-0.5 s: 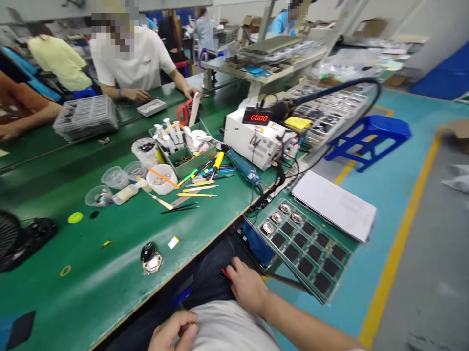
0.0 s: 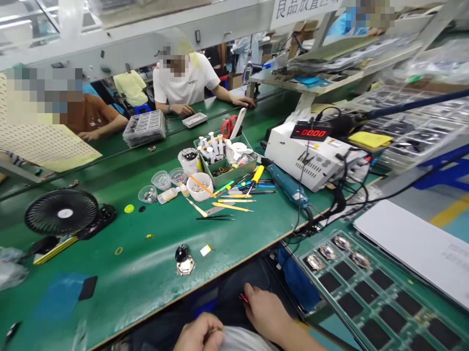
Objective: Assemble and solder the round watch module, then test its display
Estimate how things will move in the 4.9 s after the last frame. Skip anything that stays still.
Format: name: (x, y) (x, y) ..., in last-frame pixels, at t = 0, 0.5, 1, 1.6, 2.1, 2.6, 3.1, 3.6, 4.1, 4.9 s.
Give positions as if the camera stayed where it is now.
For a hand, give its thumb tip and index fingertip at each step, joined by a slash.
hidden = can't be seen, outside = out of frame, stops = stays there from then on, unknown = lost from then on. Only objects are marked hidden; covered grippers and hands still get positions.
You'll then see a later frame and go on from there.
red and black test probes: (245, 298) (242, 301) (255, 288) (248, 282) (248, 284) (245, 286) (243, 288) (243, 288) (243, 284) (245, 294)
right hand: (254, 304)/(248, 298) (246, 297)/(244, 303) (248, 290)/(245, 285) (248, 284)/(240, 277) (248, 289)/(239, 282) (244, 288)/(238, 284) (242, 290)/(236, 286) (242, 291)/(236, 286) (243, 290)/(235, 272) (241, 294)/(240, 293)

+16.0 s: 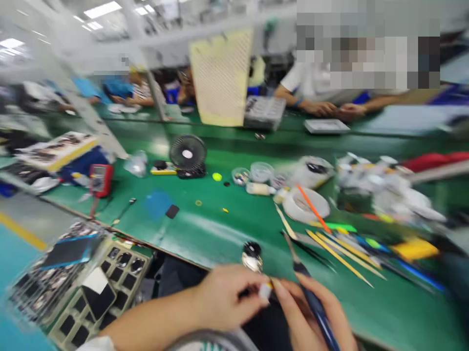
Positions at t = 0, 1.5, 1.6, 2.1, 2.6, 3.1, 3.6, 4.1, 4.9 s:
small silver battery with yellow tape: (265, 291) (248, 271) stops
dark blue soldering iron: (311, 300) (337, 350) (333, 349) (324, 343) (322, 341) (326, 341) (328, 343) (325, 345) (320, 341)
left hand: (269, 310)/(274, 296) (242, 276)/(252, 269) stops
right hand: (278, 290)/(292, 277) (287, 302)/(300, 309) (285, 300)/(296, 307) (278, 297)/(291, 301) (277, 294)/(288, 300) (281, 295)/(293, 303) (283, 297)/(296, 305) (279, 298)/(291, 304) (277, 293)/(288, 300)

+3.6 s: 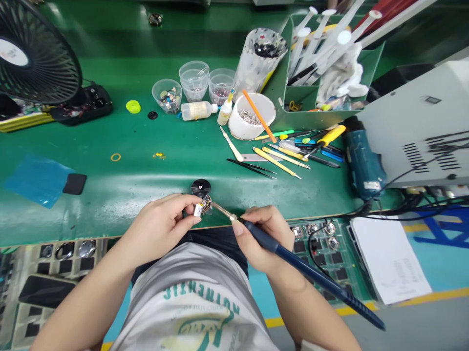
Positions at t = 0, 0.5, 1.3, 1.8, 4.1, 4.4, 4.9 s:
round watch module: (202, 196) (202, 196) (202, 196) (202, 196) (203, 199) (200, 201) (186, 174)
small silver battery with yellow tape: (198, 210) (199, 211) (199, 210) (200, 211) (216, 205) (216, 206) (201, 181)
dark blue soldering iron: (273, 246) (270, 245) (266, 244) (282, 248) hidden hidden hidden
left hand: (194, 214)/(202, 205) (194, 215)/(201, 204) (196, 215)/(200, 204) (197, 215)/(200, 204) (210, 216)/(212, 192) (207, 216)/(211, 189) (194, 187)/(198, 169)
right hand: (234, 221)/(246, 223) (230, 222)/(241, 223) (228, 219)/(238, 221) (241, 223)/(254, 226) outside (281, 169)/(289, 150) (204, 137)/(198, 127)

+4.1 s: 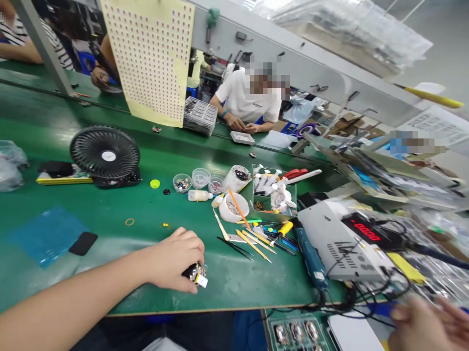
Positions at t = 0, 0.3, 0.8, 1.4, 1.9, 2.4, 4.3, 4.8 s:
round watch module: (193, 272) (192, 273) (184, 247) (179, 232) (180, 231) (180, 231) (188, 283) (188, 283)
small silver battery with yellow tape: (202, 281) (201, 282) (191, 253) (188, 235) (189, 234) (189, 233) hidden hidden
left hand: (195, 293)/(200, 265) (192, 293)/(198, 263) (184, 258)/(190, 241) (185, 239)/(187, 223) stops
right hand: (379, 277)/(394, 291) (250, 253)/(253, 242) (203, 219)/(200, 212) (188, 229)/(185, 227) (189, 229)/(187, 223) (186, 233)/(188, 222) (331, 323)/(322, 324) (449, 263)/(453, 268)

